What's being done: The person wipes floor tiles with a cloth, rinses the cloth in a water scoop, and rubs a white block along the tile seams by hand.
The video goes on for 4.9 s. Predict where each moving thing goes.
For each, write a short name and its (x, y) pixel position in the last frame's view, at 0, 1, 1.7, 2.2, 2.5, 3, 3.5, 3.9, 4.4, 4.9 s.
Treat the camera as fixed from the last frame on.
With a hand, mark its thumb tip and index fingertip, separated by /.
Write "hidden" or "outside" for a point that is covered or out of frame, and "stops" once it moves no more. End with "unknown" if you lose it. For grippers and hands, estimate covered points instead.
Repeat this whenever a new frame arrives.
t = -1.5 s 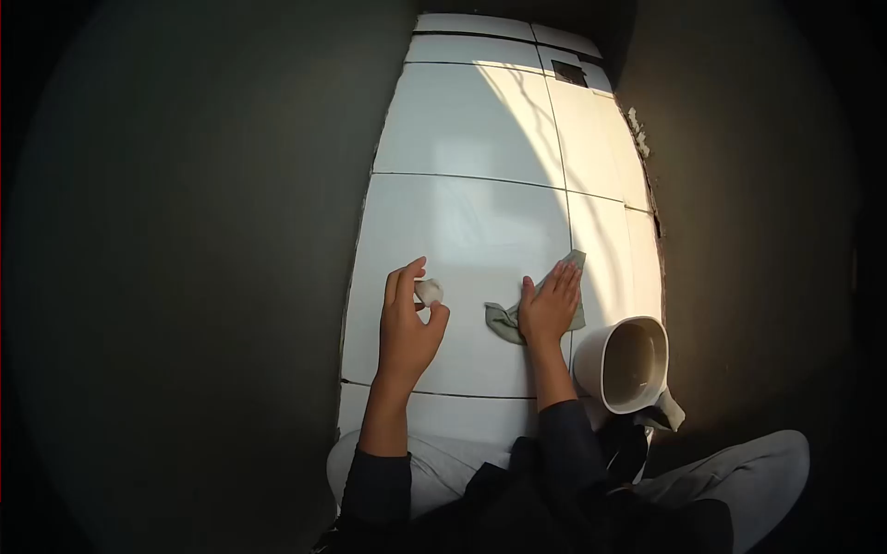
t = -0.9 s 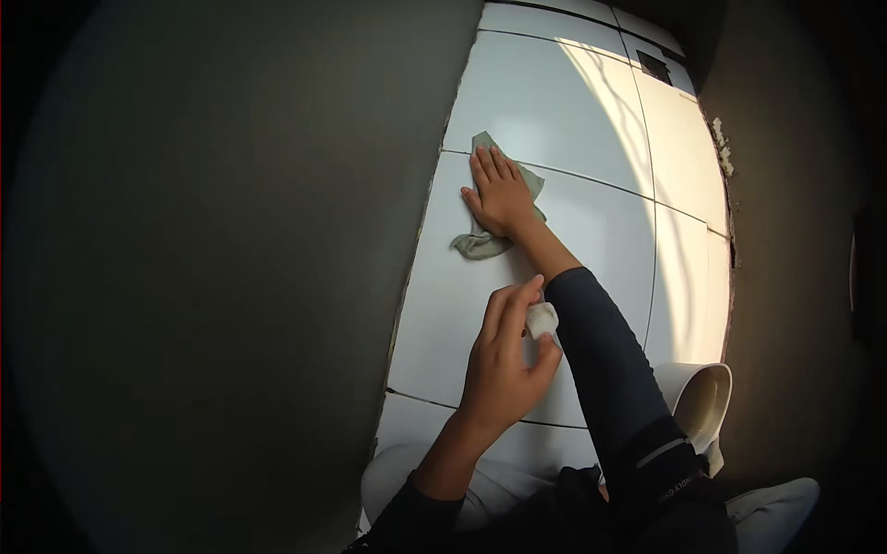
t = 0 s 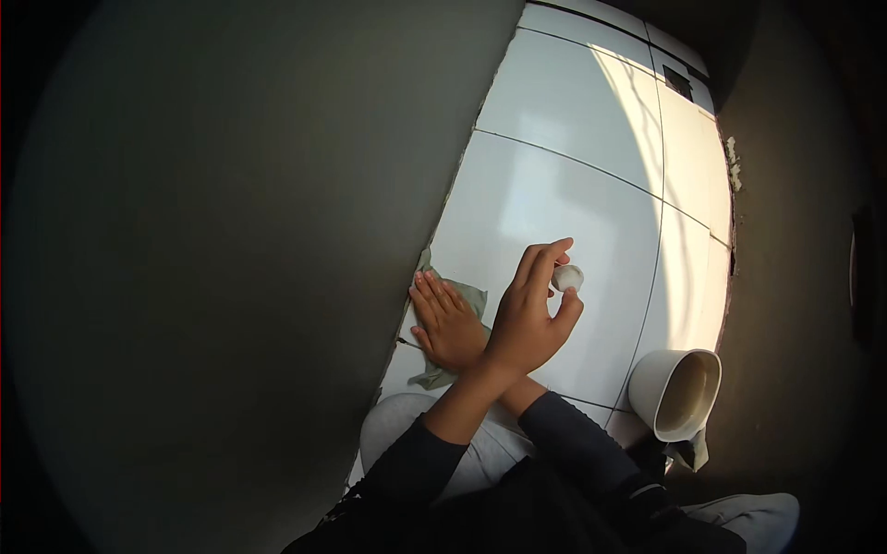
grey-green cloth: (455, 307) (501, 375) (551, 380) (638, 425) (735, 437) (694, 433) (683, 440) stops
small white block: (567, 278) (530, 269) (534, 316) (585, 444) (634, 460) (631, 468) (710, 471) (699, 482) (732, 431) (443, 346)
left hand: (570, 293)/(569, 243) (525, 274)/(525, 242) (529, 324)/(526, 281) (580, 444)/(596, 424) (629, 471)/(646, 445) (623, 480)/(646, 450) (690, 502)/(734, 465) (402, 463)/(402, 457) (385, 480)/(384, 459) (383, 474)/(388, 454)
right hand: (415, 327)/(416, 286) (485, 395)/(475, 385) (555, 422)/(553, 409) (666, 477)/(670, 444) (757, 494)/(766, 476) (725, 461)/(731, 430) (705, 487)/(705, 451) (692, 494)/(696, 460) (721, 452)/(725, 411) (457, 378)/(442, 343)

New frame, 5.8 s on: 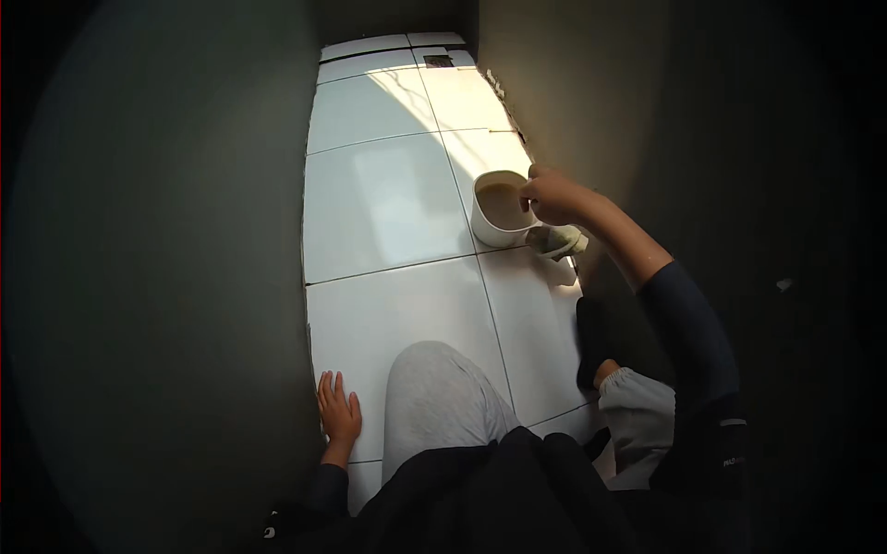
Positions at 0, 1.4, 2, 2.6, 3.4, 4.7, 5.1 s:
grey-green cloth: (559, 242) (532, 314) (565, 323) stops
white plastic water scoop: (502, 208) (515, 250) (520, 269) stops
left hand: (352, 394)/(338, 375) (380, 407)/(380, 386) (379, 412)/(374, 390) (379, 413)/(375, 390) (379, 409)/(374, 390) (394, 413)/(381, 390) (513, 439)/(509, 411)
right hand: (531, 210)/(520, 210) (521, 310)/(540, 301) (562, 304)/(582, 294) (404, 166)/(405, 153) (485, 170)/(502, 169) (580, 442)/(588, 428) (595, 501)/(598, 485)

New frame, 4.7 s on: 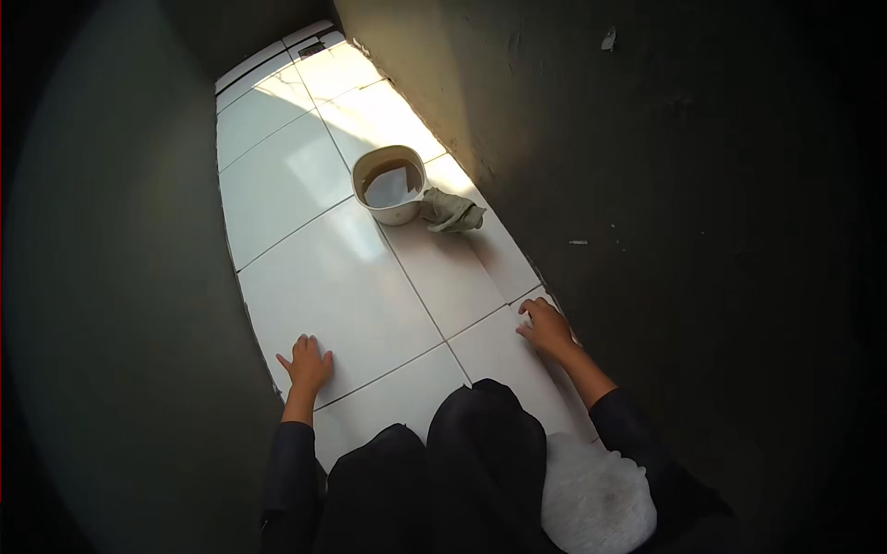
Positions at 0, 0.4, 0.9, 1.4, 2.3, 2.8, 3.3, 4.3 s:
grey-green cloth: (453, 212) (453, 212) (435, 204) (438, 253) (394, 329) (404, 328) (484, 291) (446, 290)
white plastic water scoop: (389, 184) (389, 184) (390, 183) (397, 218) (335, 292) stops
left hand: (327, 353)/(312, 335) (433, 341)/(421, 314) (449, 362)/(443, 340) (444, 369)/(440, 353) (447, 415)/(436, 411) (395, 350)/(387, 317) (386, 357)/(374, 312) (445, 351)/(448, 329)
right hand: (522, 332)/(524, 314) (578, 399)/(577, 380) (431, 220)/(442, 198) (442, 266)/(448, 249) (399, 331)/(402, 317) (407, 327)/(404, 315) (505, 293)/(498, 281) (434, 323)/(423, 290)

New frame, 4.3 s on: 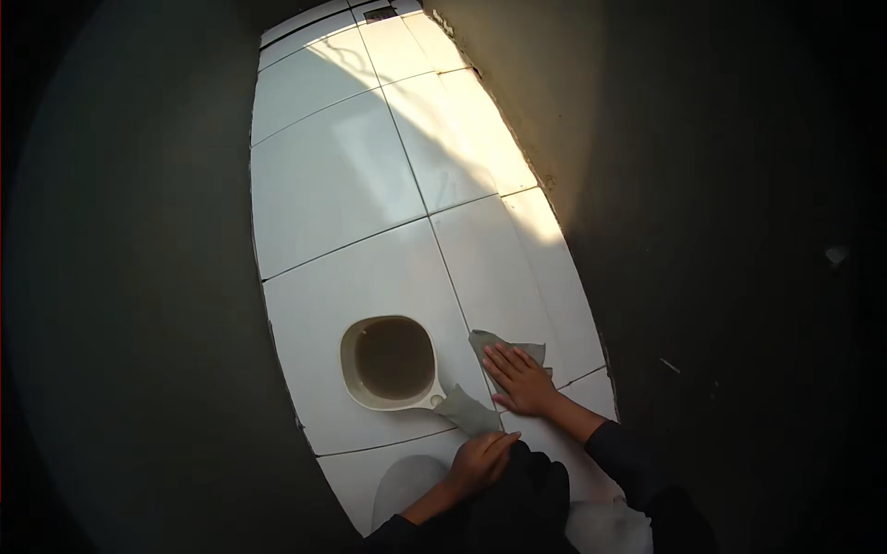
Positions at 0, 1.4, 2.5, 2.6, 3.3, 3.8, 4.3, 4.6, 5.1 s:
grey-green cloth: (510, 360) (453, 286) (492, 151) (512, 180) (502, 143) (555, 282) (539, 231) (537, 217) (534, 195)
left hand: (507, 451)/(517, 433) (490, 422)/(501, 392) (508, 366)/(510, 294) stops
right hand: (492, 397)/(487, 359) (435, 319)/(426, 285) (471, 157)/(480, 138) (489, 193)/(497, 167) (476, 145)/(493, 130) (535, 312)/(539, 274) (518, 256)/(522, 226) unknown

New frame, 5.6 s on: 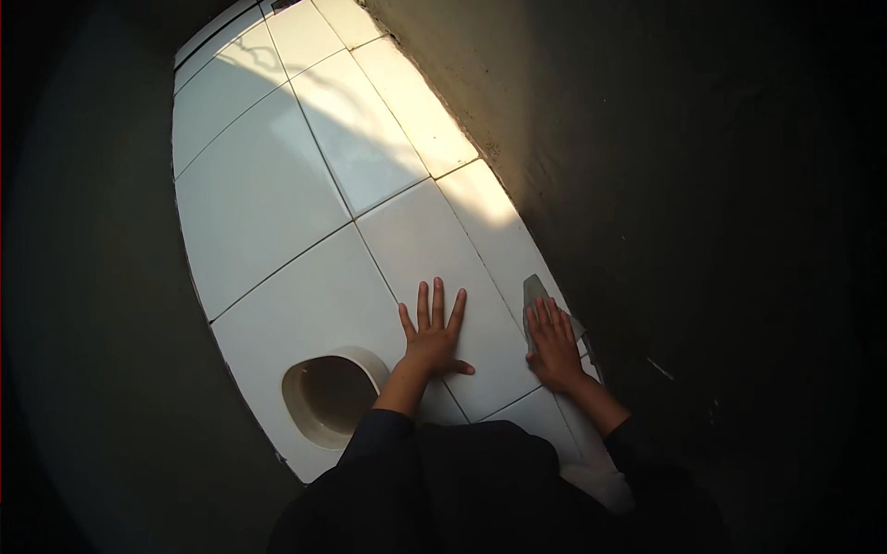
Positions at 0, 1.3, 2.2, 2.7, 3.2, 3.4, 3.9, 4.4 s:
grey-green cloth: (546, 310) (467, 170) (487, 222) (549, 328) (480, 187) (481, 186) (573, 353) (601, 421)
right hand: (522, 352)/(530, 310) (443, 196)/(452, 165) (466, 262)/(466, 222) (524, 373)/(533, 327) (456, 217)/(463, 183) (458, 219)/(465, 184) (559, 387)/(562, 355) (619, 411)/(601, 393)

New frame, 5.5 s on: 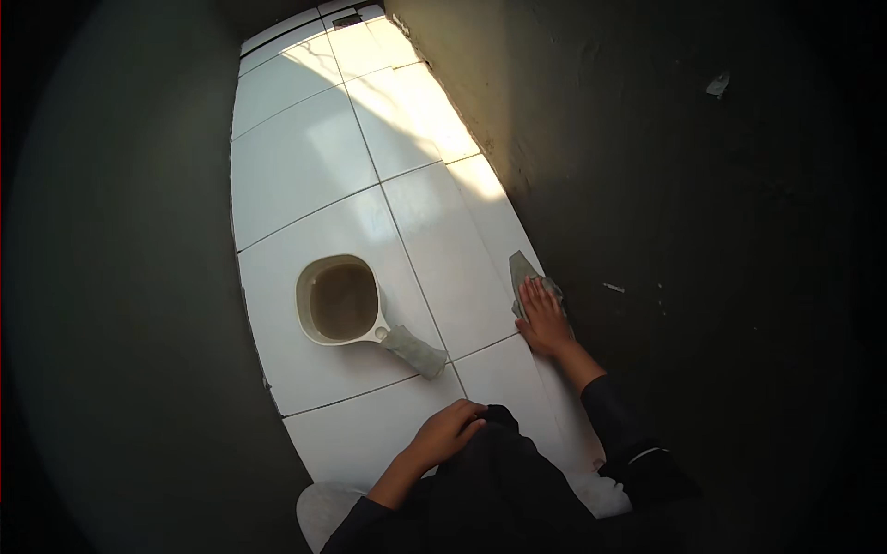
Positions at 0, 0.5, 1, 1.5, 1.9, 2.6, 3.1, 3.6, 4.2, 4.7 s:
grey-green cloth: (532, 285) (475, 182) (502, 236) (543, 327) (558, 349) (596, 344) (571, 334) (354, 362) (338, 380) (343, 380)
grey-green cloth: (414, 350) (414, 350) (414, 350) (417, 347) (410, 358) (495, 419) (478, 431) (400, 439) (407, 438) (395, 450)
white plastic water scoop: (340, 299) (340, 299) (340, 299) (340, 299) (340, 300) (490, 329) (458, 340) (348, 364) (360, 372) (350, 377)
left hand: (483, 423)/(485, 412) (451, 424)/(454, 408) (426, 389)/(425, 376) (419, 344)/(417, 335) (409, 354)/(408, 343) (498, 422)/(499, 409) (483, 437)/(482, 419) (407, 441)/(405, 425) (420, 441)/(420, 427) (365, 437)/(359, 442)
right hand: (514, 320)/(523, 285) (455, 206)/(462, 184) (489, 271)/(487, 242) (537, 361)/(532, 343) (577, 343)/(571, 345) (634, 324)/(606, 321) (608, 311)/(579, 301) (389, 361)/(346, 332) (361, 380)/(349, 372) (355, 388)/(335, 374)

